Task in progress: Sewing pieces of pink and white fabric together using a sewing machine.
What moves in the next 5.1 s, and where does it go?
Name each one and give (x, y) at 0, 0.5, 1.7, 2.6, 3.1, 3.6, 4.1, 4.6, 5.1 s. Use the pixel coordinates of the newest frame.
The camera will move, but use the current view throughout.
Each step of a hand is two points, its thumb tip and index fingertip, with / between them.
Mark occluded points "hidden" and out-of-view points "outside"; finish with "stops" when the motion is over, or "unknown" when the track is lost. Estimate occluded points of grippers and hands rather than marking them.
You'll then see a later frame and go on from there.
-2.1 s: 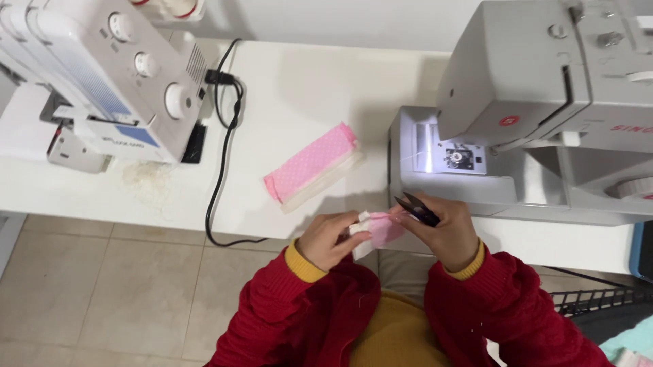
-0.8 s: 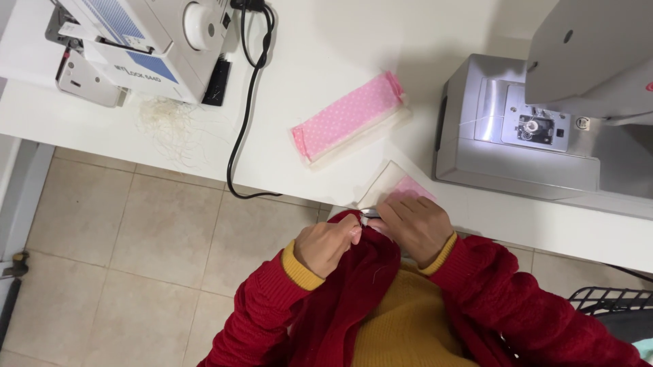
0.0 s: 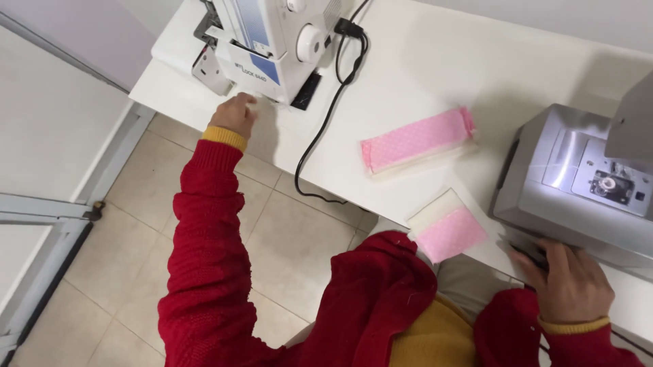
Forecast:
small pink and white fabric piece: (445, 227) (445, 227) (557, 223) (596, 191) (592, 201) (587, 195) (590, 195) (586, 194) (584, 189)
black thread snips: (529, 252) (532, 248) hidden outside stops
left hand: (249, 108)/(249, 107) (411, 236)/(436, 230) (591, 177)/(578, 159) (605, 210)/(652, 184) (610, 206)/(646, 171) (609, 196)/(633, 166) (594, 198)/(647, 188) (596, 198)/(644, 186) (586, 193)/(644, 185)
right hand: (515, 255)/(542, 250) (523, 258)/(548, 244) (613, 243)/(639, 219) (643, 204)/outside outside outside outside outside outside

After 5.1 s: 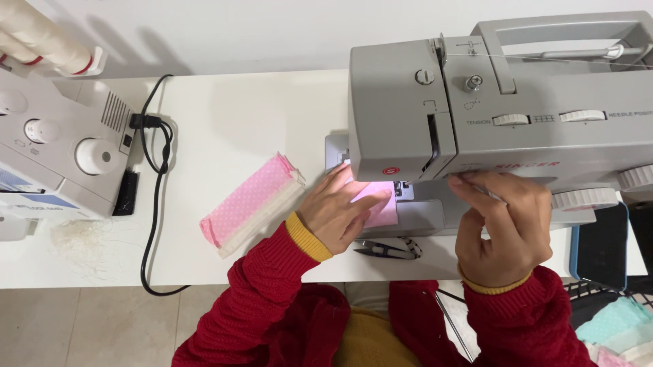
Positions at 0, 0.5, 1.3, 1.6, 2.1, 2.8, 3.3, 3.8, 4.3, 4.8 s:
small pink and white fabric piece: (375, 201) (376, 201) (375, 204) (374, 201) (370, 193) (371, 191) (363, 182) (348, 166) stops
left hand: (361, 213)/(386, 196) (362, 209)/(389, 190) (366, 215)/(372, 188) (362, 210)/(370, 187) (375, 239)/(378, 206) (374, 236)/(380, 201) (369, 221)/(381, 189) (370, 204)/(372, 179) (370, 208)/(372, 184) (368, 213)/(376, 185)
right hand: (484, 203)/(458, 180) (484, 208)/(456, 186) (409, 226)/(394, 213) (411, 233)/(391, 216) (409, 229)/(393, 210) (414, 231)/(394, 207) (409, 221)/(397, 203) (470, 206)/(458, 186) (476, 216)/(453, 188) (472, 220)/(452, 192)

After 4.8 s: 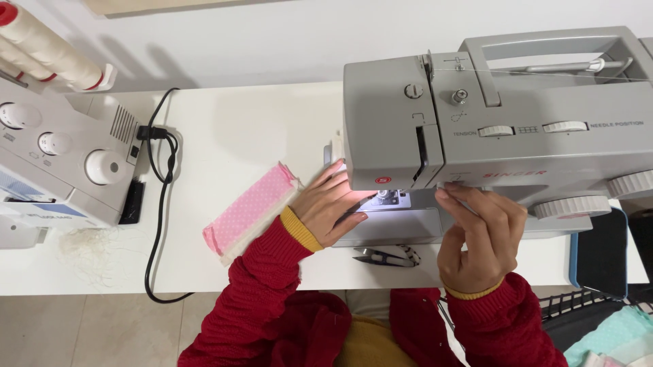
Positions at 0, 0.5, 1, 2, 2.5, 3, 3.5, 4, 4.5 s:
small pink and white fabric piece: (343, 171) (339, 167) (341, 159) (360, 205) (325, 245) (327, 253) (316, 293) (298, 269) (289, 259)
black thread snips: (386, 257) (386, 257) (386, 257) (379, 261) (394, 270) (362, 216) (351, 276) (319, 294) (280, 281)
left hand: (365, 216)/(373, 189) (364, 215)/(369, 184) (362, 193)/(358, 164) (332, 188)/(316, 201) (294, 233)/(287, 246) (307, 254)/(297, 263) (308, 278)/(295, 270) (267, 287)/(268, 282) (264, 298)/(264, 293)
right hand: (465, 221)/(444, 194) (477, 227)/(460, 213) (441, 179)/(440, 164) (380, 274)/(380, 265) (402, 269)/(395, 262) (359, 223)/(378, 224) (334, 285)/(328, 268) (330, 280)/(309, 270) (283, 289)/(289, 274)

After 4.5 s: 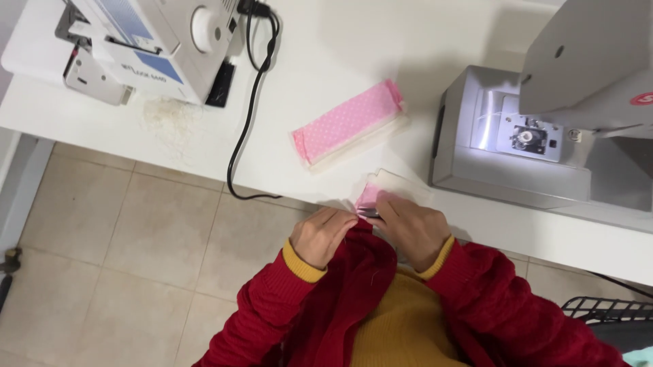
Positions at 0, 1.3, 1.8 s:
left hand: (350, 224)/(351, 219) (351, 154)/(352, 138) (364, 145)/(364, 137)
right hand: (371, 220)/(382, 207) (613, 310)/(631, 307) (621, 324)/(631, 325)

